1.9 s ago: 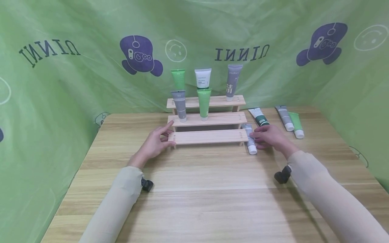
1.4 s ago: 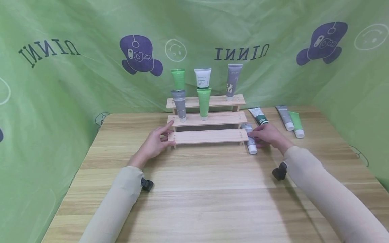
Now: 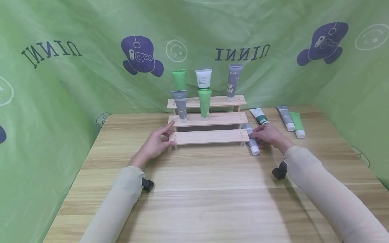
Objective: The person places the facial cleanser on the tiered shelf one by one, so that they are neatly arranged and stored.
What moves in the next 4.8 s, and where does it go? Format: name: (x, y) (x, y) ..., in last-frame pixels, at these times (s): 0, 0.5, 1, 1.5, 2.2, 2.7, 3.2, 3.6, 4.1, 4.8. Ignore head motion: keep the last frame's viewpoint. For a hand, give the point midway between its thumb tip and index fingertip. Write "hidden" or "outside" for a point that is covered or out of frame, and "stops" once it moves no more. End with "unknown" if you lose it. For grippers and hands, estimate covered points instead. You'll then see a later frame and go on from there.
gray cleanser tube with white cap: (252, 139) (252, 140) (253, 140) (254, 140) (256, 140) (261, 138) (263, 139) (262, 137) (257, 134) (251, 124)
right hand: (253, 135) (252, 136) (253, 136) (254, 137) (259, 136) (263, 134) (266, 136) (266, 134) (261, 131) (254, 122)

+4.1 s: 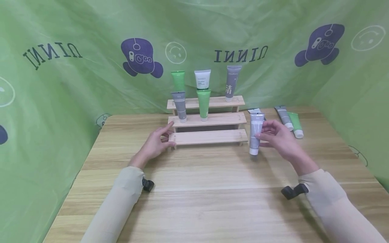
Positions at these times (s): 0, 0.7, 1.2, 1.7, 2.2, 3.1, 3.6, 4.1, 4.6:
gray cleanser tube with white cap: (255, 134) (249, 124) (243, 117) (236, 110) (233, 106) stops
right hand: (260, 131) (253, 122) (247, 114) (240, 109) (237, 104) (235, 102) (236, 102) (239, 103) (252, 109)

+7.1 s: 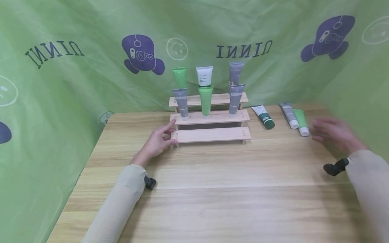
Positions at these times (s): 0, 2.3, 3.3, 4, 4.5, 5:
light green cleanser tube: (301, 122) hidden hidden (306, 130) (303, 131) (285, 137)

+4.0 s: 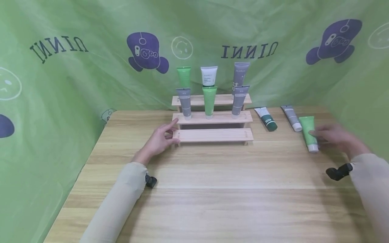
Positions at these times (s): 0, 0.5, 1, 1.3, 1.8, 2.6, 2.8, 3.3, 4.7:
light green cleanser tube: (310, 134) (307, 134) (289, 138) (277, 140) (249, 139) (210, 129) (205, 127) (196, 123) (186, 123)
right hand: (314, 133) (312, 133) (293, 137) (281, 140) (253, 139) (212, 129) (207, 126) (198, 121) (187, 122)

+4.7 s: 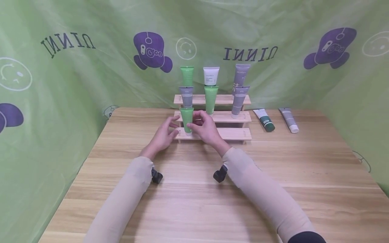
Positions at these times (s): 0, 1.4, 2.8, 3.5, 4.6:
right hand: (189, 120) (219, 134) (291, 149) (309, 135) (304, 119)

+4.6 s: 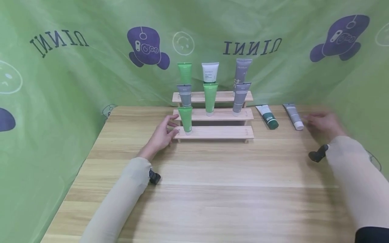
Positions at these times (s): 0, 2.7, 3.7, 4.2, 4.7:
gray cleanser tube with white cap: (294, 116) hidden (295, 113) (293, 118) (288, 130)

